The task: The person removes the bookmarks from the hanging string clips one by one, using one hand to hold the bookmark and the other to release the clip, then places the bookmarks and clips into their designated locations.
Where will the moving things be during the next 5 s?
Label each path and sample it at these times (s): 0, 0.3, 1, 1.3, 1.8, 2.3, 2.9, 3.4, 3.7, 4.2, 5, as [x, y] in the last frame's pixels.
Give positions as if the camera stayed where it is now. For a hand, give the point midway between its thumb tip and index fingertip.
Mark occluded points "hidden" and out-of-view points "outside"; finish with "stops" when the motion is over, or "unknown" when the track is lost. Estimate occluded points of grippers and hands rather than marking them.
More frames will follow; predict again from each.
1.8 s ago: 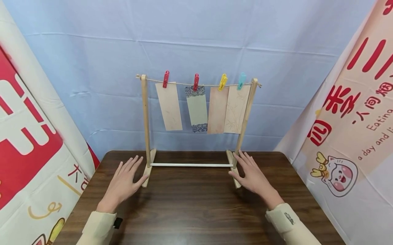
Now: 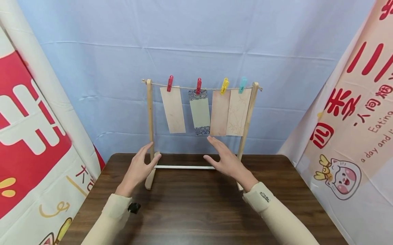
left hand: [162, 148] [164, 145] [170, 140] [169, 138] [169, 135] [170, 132] [174, 131] [175, 130] [175, 130] [175, 135] [172, 136]
right hand: [210, 147] [206, 143] [200, 132] [196, 125] [191, 115] [185, 104] [178, 92] [174, 82] stops

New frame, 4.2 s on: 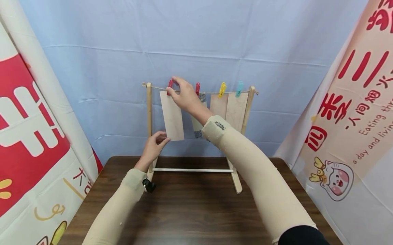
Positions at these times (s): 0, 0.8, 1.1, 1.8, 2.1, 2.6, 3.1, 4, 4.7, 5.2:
cream paper bookmark: [172, 116] [170, 117] [170, 116] [168, 118] [167, 119] [165, 120] [165, 122] [160, 129] [157, 136] [157, 142]
red plastic clothespin: [170, 85] [170, 89] [171, 88] [170, 87] [170, 85] [169, 86] [171, 87] [178, 103] [187, 114] [195, 121]
left hand: [174, 137] [171, 138] [170, 137] [168, 139] [167, 140] [166, 141] [165, 143] [161, 151] [158, 158] [158, 164]
right hand: [173, 83] [175, 85] [176, 84] [175, 82] [175, 82] [174, 84] [177, 86] [183, 100] [192, 113] [199, 121]

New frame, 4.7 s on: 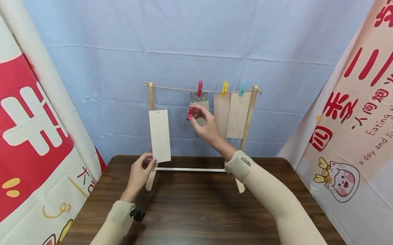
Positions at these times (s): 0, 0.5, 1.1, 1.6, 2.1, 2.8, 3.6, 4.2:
cream paper bookmark: [160, 136] [159, 142] [157, 147] [153, 151] [149, 154] [143, 159] [138, 163] [135, 167]
red plastic clothespin: [190, 114] [198, 121] [205, 130] [212, 138] [219, 143] [227, 151] [235, 162] [240, 167]
left hand: [161, 158] [160, 163] [158, 168] [153, 173] [148, 176] [142, 180] [136, 185] [134, 187]
right hand: [194, 113] [202, 120] [211, 130] [218, 136] [224, 143] [234, 150] [241, 160] [245, 166]

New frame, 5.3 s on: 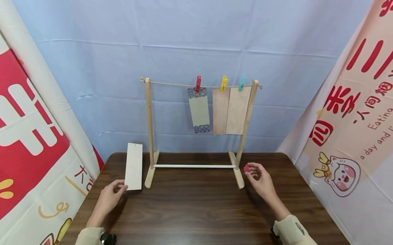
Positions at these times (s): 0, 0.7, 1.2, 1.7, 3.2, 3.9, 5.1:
cream paper bookmark: [134, 167] [135, 169] [135, 171] [137, 173] [137, 176] stops
red plastic clothespin: [246, 169] [249, 173] [248, 176] [250, 177] [251, 180] stops
right hand: [251, 169] [254, 172] [254, 176] [256, 177] [256, 180] [257, 182] [257, 177]

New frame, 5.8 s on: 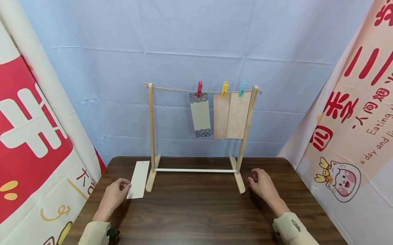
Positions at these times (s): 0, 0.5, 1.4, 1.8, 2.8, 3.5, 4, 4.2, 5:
left hand: [134, 184] [137, 180] [145, 173] [148, 170] [159, 163] [168, 157] [173, 154] [176, 154] [184, 151]
right hand: [255, 175] [253, 171] [247, 161] [244, 157] [234, 144] [228, 135] [225, 130] [223, 128] [217, 119]

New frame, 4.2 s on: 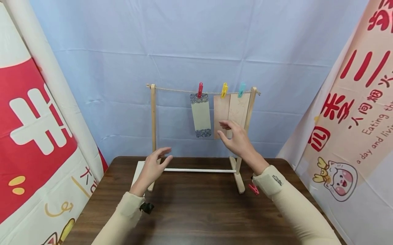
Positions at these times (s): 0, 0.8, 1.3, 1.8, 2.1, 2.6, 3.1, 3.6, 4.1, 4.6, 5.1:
left hand: [177, 153] [185, 150] [185, 145] [189, 144] [190, 140] [192, 137] [195, 135] [198, 136] [201, 136] [203, 137] [203, 139]
right hand: [223, 128] [217, 119] [215, 114] [215, 108] [215, 105] [214, 100] [213, 95] [211, 91] [209, 89] [207, 88] [205, 87]

